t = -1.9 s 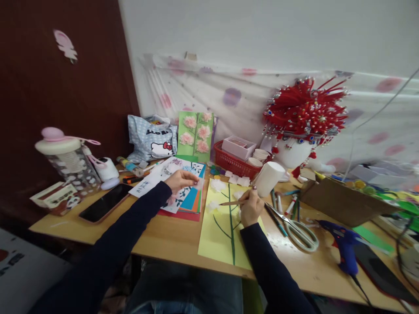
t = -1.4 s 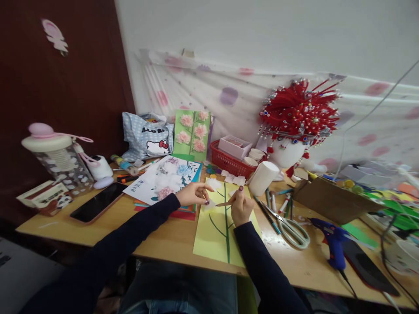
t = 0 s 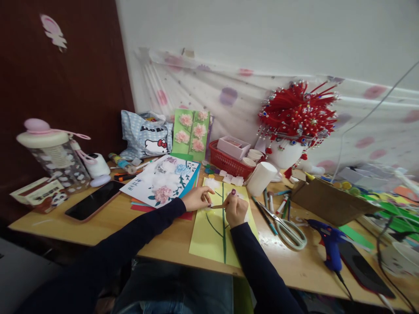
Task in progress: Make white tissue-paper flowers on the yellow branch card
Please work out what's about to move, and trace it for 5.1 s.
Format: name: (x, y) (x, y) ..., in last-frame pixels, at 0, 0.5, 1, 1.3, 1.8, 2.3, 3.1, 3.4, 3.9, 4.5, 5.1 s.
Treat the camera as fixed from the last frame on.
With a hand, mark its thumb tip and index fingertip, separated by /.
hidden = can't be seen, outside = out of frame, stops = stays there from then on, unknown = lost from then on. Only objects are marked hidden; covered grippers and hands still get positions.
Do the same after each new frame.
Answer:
wooden stick tool: (221, 206) (217, 208) (222, 201) (227, 201) (230, 198) (230, 198) (222, 205) (224, 201) (224, 205) (216, 209) (223, 201)
left hand: (209, 206)/(215, 196) (199, 223)/(208, 190) (200, 222)/(207, 191) (200, 223)/(208, 191) (177, 173)/(185, 177) (163, 162)/(164, 162) (205, 212)/(202, 210) (207, 208)/(204, 207) (211, 203)/(209, 205) (202, 220)/(204, 196) (203, 221)/(205, 197)
right hand: (234, 192)/(224, 208) (223, 200)/(218, 213) (237, 187)/(226, 201) (248, 186)/(235, 199) (252, 187)/(242, 196) (251, 186)/(238, 198) (236, 189)/(226, 205) (238, 187)/(226, 201) (240, 189)/(228, 205) (225, 199)/(218, 213) (242, 185)/(230, 199)

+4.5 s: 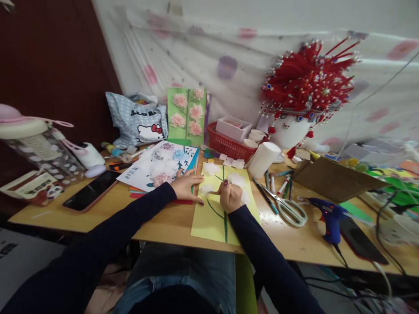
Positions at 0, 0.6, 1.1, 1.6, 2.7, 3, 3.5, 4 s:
wooden stick tool: (216, 193) (223, 185) (224, 187) (216, 191) (218, 190) (220, 189) (219, 190) (216, 192)
left hand: (203, 204)/(204, 181) (203, 205)/(205, 182) (203, 204)/(205, 182) (203, 204)/(205, 183) (203, 192)/(204, 193) (203, 191)/(204, 193) (200, 190)/(204, 190) (191, 188)/(202, 186)
right hand: (225, 183)/(218, 197) (243, 168)/(230, 182) (242, 172)/(229, 188) (229, 177)/(220, 192) (230, 175)/(221, 191) (238, 172)/(225, 188) (232, 174)/(222, 190) (223, 180)/(217, 194)

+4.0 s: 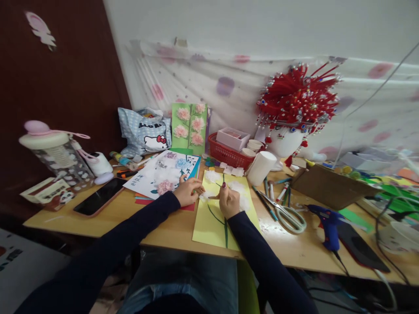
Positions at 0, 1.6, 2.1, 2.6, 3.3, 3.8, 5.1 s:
wooden stick tool: (216, 197) hidden hidden hidden (239, 181) (237, 187) (230, 193)
white tissue piece: hidden hidden hidden (173, 155) (168, 160) (171, 162) (213, 191)
left hand: (193, 195)/(203, 192) (168, 160)/(170, 158) (169, 161)/(169, 159) (169, 155)/(171, 154) (169, 163)/(171, 162) (171, 162)/(172, 162) (212, 190)/(214, 187)

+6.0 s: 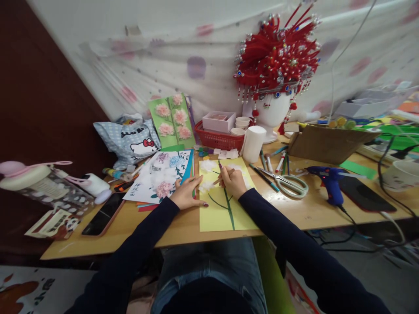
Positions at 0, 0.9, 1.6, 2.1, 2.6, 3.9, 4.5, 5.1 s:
wooden stick tool: (219, 179) (226, 175) (227, 177) (228, 176) (223, 182) (220, 183) (225, 179) (231, 172)
white tissue piece: hidden hidden hidden hidden (193, 173) (208, 185) hidden hidden
left hand: (207, 205)/(203, 177) (153, 162)/(163, 156) (163, 160)/(164, 159) (161, 156)/(161, 157) (190, 172)/(188, 171) (208, 204)/(203, 175) (208, 203)/(203, 176) (197, 188)/(193, 171)
right hand: (221, 165)/(220, 179) (233, 160)/(227, 175) (231, 162)/(227, 178) (232, 162)/(228, 177) (226, 165)/(223, 181) (221, 170)/(221, 183) (232, 162)/(227, 178) (242, 157)/(233, 171)

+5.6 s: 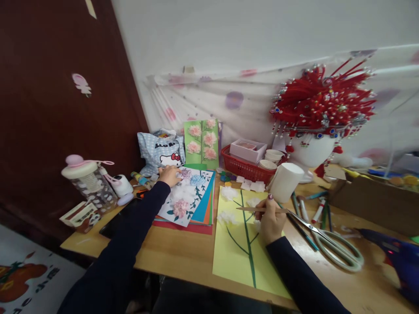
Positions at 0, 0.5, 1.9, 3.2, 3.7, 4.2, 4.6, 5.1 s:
wooden stick tool: (257, 209) (256, 210) (252, 219) (236, 223) (252, 217) (253, 216) (250, 215) (250, 214)
white tissue piece: hidden (182, 168) (233, 221) (225, 217) hidden hidden hidden hidden
left hand: (182, 180)/(183, 177) (184, 168)/(182, 168) (234, 221)/(233, 220) (224, 240)/(220, 204) (223, 239)/(221, 205) (172, 181)/(177, 178) (179, 183)/(180, 183) (177, 180)/(179, 179)
right hand: (270, 197)/(259, 209) (268, 197)/(257, 211) (265, 202)/(253, 218) (239, 215)/(240, 225) (268, 202)/(257, 217) (265, 199)/(255, 216) (261, 198)/(252, 218) (260, 197)/(251, 217)

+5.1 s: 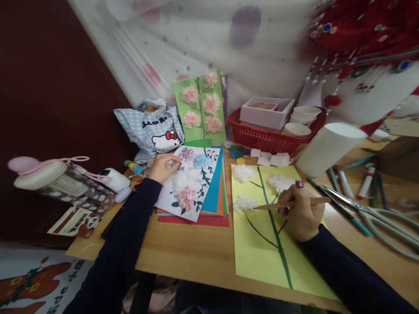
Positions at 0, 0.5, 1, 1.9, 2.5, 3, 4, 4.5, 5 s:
wooden stick tool: (282, 205) (282, 206) (275, 214) (272, 217) (259, 216) (274, 210) (279, 210) (275, 213) (271, 217)
white tissue piece: hidden (175, 162) (230, 203) (249, 207) hidden hidden hidden hidden hidden
left hand: (177, 164)/(179, 163) (173, 161)/(174, 160) (225, 202)/(223, 201) (243, 208)/(246, 199) (248, 242)/(241, 189) (248, 241)/(242, 192) (180, 168)/(182, 170) (178, 168)/(180, 160) (179, 169)/(179, 155)
right hand: (298, 182)/(283, 207) (302, 182)/(284, 204) (292, 190)/(275, 208) (282, 200)/(273, 214) (258, 209)/(263, 217) (303, 188)/(285, 207) (297, 187)/(283, 208) (294, 189)/(281, 207) (288, 192)/(278, 211)

